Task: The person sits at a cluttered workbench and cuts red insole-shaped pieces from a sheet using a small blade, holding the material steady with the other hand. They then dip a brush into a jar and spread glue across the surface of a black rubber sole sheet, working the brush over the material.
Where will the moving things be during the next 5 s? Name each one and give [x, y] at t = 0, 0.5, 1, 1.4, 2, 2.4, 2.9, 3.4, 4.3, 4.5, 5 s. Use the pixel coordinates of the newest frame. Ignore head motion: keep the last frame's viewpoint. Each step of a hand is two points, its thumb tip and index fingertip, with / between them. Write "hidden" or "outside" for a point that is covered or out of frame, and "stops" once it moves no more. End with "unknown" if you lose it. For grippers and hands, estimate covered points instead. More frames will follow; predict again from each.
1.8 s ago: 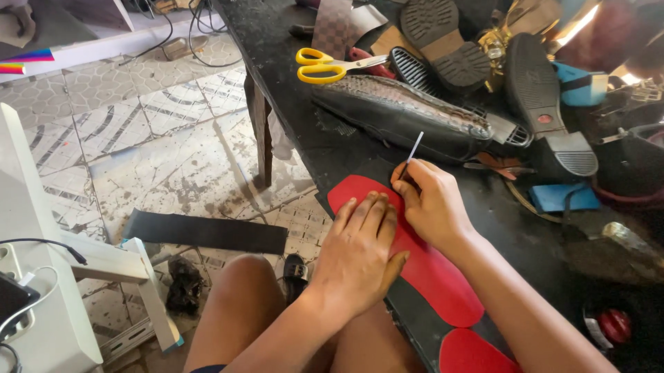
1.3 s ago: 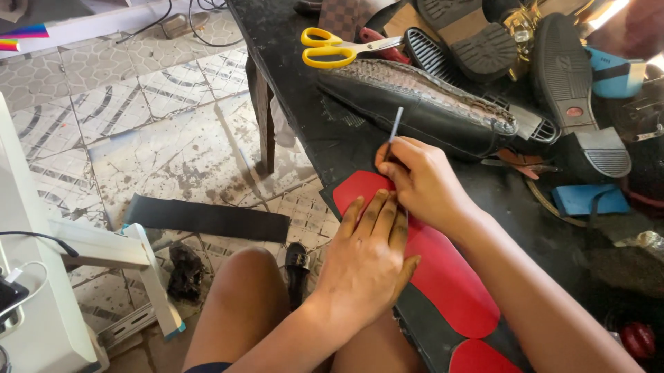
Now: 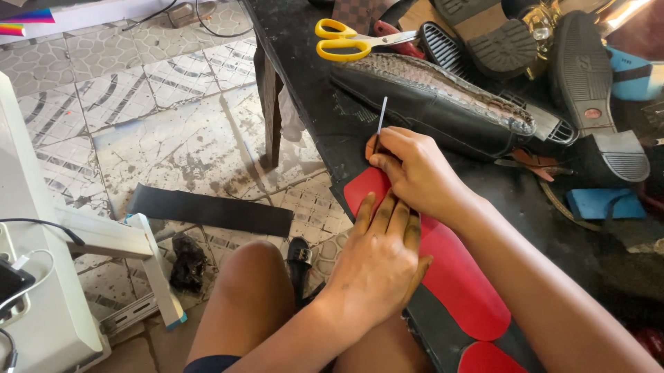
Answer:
thin pen-like tool: [381, 122] [388, 125] [378, 124] [365, 130] [342, 147] [337, 145] [321, 155] [375, 119] [470, 167] [496, 198] [581, 310]
left hand: [431, 261]/[411, 214] [433, 262]/[411, 216] [429, 264]/[409, 219] [429, 262]/[409, 216] [428, 265]/[406, 225] [429, 268]/[403, 238] [429, 267]/[404, 234] [430, 263]/[411, 209] [432, 263]/[415, 213] [433, 263]/[417, 210] [434, 260]/[418, 209]
right hand: [374, 160]/[376, 155] [380, 161]/[382, 158] [372, 162]/[374, 157] [370, 161]/[370, 159] [363, 172]/[359, 168] [360, 175]/[356, 172] [349, 186]/[345, 177] [373, 160]/[375, 156] [442, 198]/[443, 190] [464, 225]/[463, 220] [554, 302]/[552, 297]

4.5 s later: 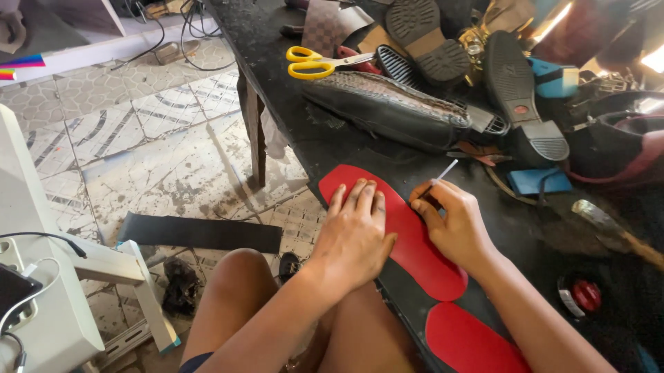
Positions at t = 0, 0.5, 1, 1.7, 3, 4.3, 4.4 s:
thin pen-like tool: [440, 177] [506, 254] outside [470, 371] [533, 306] [476, 302] [483, 300]
red insole piece: [477, 344] [477, 344] [498, 355] [509, 350] [523, 372] stops
left hand: [394, 237]/[377, 193] [395, 236]/[379, 193] [394, 237]/[380, 195] [398, 236]/[416, 209] [397, 251]/[429, 275] [405, 253]/[428, 274] [405, 252]/[427, 275]
right hand: [417, 203]/[416, 198] [486, 250]/[484, 247] [426, 344]/[446, 303] [438, 338]/[459, 301] [493, 290]/[479, 290] [456, 292]/[454, 293] [462, 293]/[461, 292]

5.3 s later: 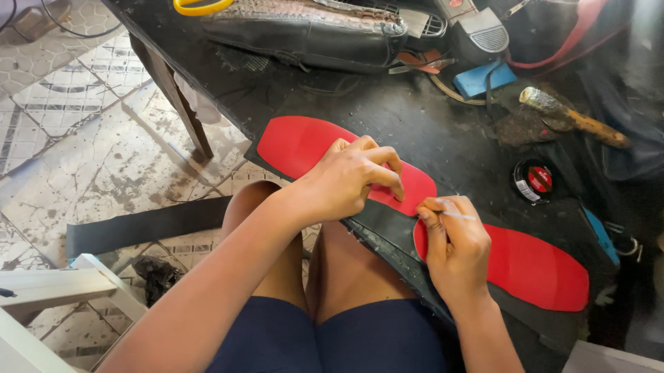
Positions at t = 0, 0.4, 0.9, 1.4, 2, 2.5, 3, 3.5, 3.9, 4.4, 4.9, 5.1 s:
thin pen-like tool: [452, 216] [452, 213] [439, 214] [434, 230] [442, 241] [438, 239] [424, 234] [412, 227] [388, 219] [374, 218] [367, 212] [367, 210]
left hand: [371, 188]/[396, 201] [369, 188]/[396, 203] [360, 194]/[394, 209] [353, 194]/[393, 211] [358, 196]/[393, 210] [355, 198]/[392, 212] [350, 188]/[403, 194] [341, 184]/[417, 145] [341, 188]/[415, 144] [350, 193]/[413, 158] [348, 195]/[408, 161] [348, 190]/[389, 187]
right hand: [425, 207]/[424, 208] [433, 207]/[431, 207] [418, 214]/[420, 214] [414, 226]/[420, 221] [414, 226]/[417, 227] [409, 224]/[413, 226] [398, 222]/[400, 224] [386, 218]/[389, 218] [364, 211]/[366, 213] [350, 209]/[353, 211] [346, 204]/[352, 204] [348, 206]/[355, 206]

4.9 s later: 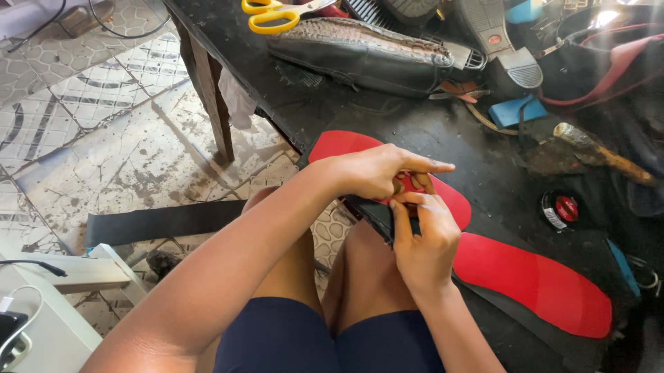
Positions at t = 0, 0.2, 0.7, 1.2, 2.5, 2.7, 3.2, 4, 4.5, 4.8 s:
thin pen-like tool: [417, 208] [417, 207] [422, 210] [384, 199] [356, 199] [391, 209] [410, 238] [437, 237] [443, 231] [462, 244]
red insole piece: [391, 179] [391, 179] [391, 179] [391, 179] [391, 179] [391, 179] [395, 181] [411, 179] stops
red insole piece: [532, 282] [532, 282] [532, 282] [532, 282] [532, 282] [532, 282] [538, 283] [555, 274] [554, 272] [550, 273]
black rubber sheet: [461, 286] [461, 286] [461, 286] [461, 286] [461, 286] [461, 286] [395, 222] [418, 220] [421, 219] [462, 242]
left hand: [393, 195]/[454, 168] [394, 190]/[436, 189] [356, 182]/[382, 184] [355, 187]/[380, 184] [353, 188]/[374, 181] [353, 185]/[376, 183] [357, 184]/[381, 185] [375, 184]/[397, 184] [379, 181]/[403, 181] [379, 183]/[404, 182]
right hand: [397, 200]/[403, 200] [398, 202]/[405, 202] [399, 205]/[405, 206] [368, 196]/[372, 197] [337, 189]/[341, 190] [370, 199]/[374, 200] [400, 234]/[411, 210] [418, 231]/[439, 210] [422, 225]/[442, 208] [440, 208]/[442, 186]

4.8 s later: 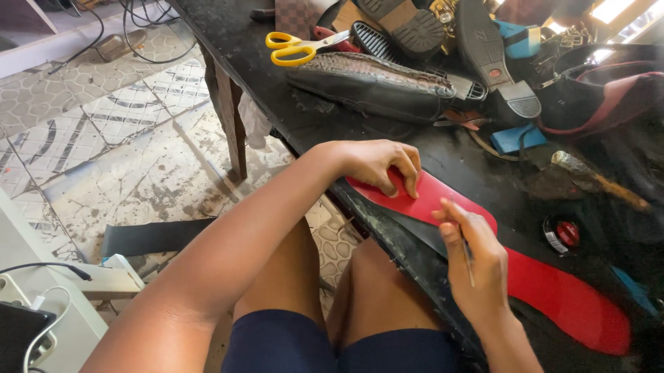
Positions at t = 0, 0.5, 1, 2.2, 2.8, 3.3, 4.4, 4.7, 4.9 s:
thin pen-like tool: [467, 259] [445, 198] [435, 206] [396, 208] [380, 201] [359, 191] [344, 196] [370, 204] [408, 189]
left hand: [387, 198]/[411, 199] [388, 197]/[409, 197] [379, 193]/[415, 198] [377, 197]/[406, 192] [375, 197]/[397, 188] [370, 191]/[391, 183] [378, 193]/[394, 183] [379, 197]/[399, 187] [380, 201]/[403, 189]
right hand: [445, 223]/[448, 203] [410, 200]/[404, 196] [399, 208]/[401, 204] [378, 203]/[379, 197] [372, 200]/[366, 196] [367, 198]/[358, 191] [360, 193]/[344, 185] [381, 208]/[365, 199] [392, 202]/[389, 201]

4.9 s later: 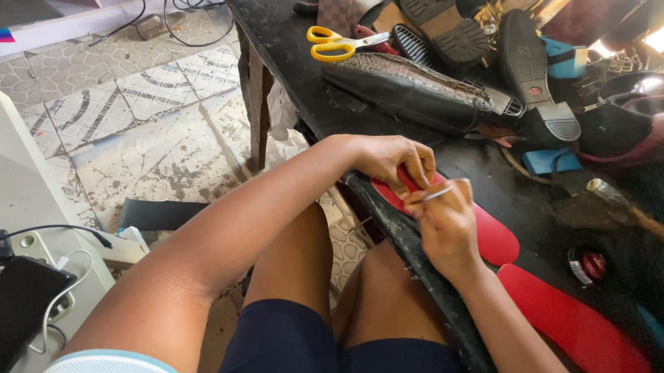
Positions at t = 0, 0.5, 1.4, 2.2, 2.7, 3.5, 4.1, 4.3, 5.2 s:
thin pen-like tool: [433, 195] [489, 175] [386, 140] [359, 169] [362, 162] [367, 143] [362, 151] [363, 143] [372, 125]
left hand: [400, 205]/[425, 196] [404, 210]/[422, 205] [463, 265]/[436, 201] [461, 260]/[442, 197] [460, 259]/[434, 204] [449, 245]/[434, 201] [448, 243]/[432, 210] stops
right hand: [414, 206]/[411, 205] [460, 180]/[460, 178] [382, 178]/[384, 175] [387, 185]/[375, 177] [384, 183]/[379, 179] [377, 175]/[380, 170] [376, 173]/[375, 170] [375, 169]/[374, 166] [376, 157]/[381, 156]

